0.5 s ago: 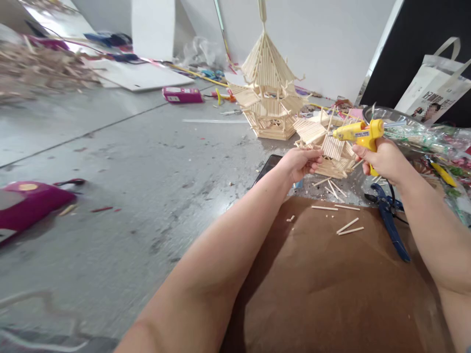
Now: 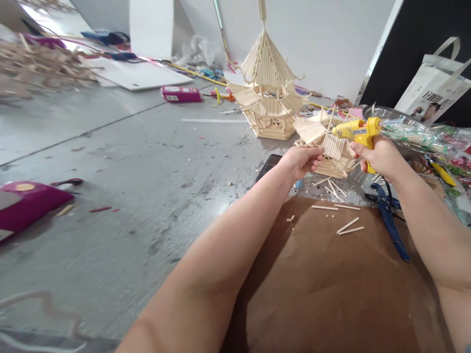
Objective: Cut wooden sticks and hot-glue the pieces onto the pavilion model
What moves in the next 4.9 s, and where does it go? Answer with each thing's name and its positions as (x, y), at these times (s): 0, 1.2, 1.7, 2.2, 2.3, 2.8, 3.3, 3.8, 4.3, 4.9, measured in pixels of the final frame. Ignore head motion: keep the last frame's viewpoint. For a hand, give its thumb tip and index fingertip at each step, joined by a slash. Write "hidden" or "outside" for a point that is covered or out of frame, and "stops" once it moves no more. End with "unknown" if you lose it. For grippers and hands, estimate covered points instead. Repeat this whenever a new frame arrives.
yellow hot glue gun: (361, 130) (363, 132) (359, 132) (360, 132) (360, 132) (361, 133) (361, 131) (359, 133) (359, 136) (410, 148)
left hand: (324, 150)/(321, 153) (323, 154)/(321, 158) (323, 153)/(321, 157) (324, 151)/(321, 157) (324, 151)/(322, 157) (323, 152)/(321, 157) (321, 152)/(321, 156) (321, 152)/(321, 157) (321, 151)/(321, 157) (315, 155)/(307, 163)
right hand: (350, 145)/(352, 145) (351, 145)/(354, 148) (348, 145)/(351, 146) (349, 142)/(352, 145) (348, 143)/(351, 146) (349, 143)/(351, 146) (348, 143)/(352, 148) (348, 145)/(352, 149) (348, 147)/(351, 150) (398, 157)/(391, 159)

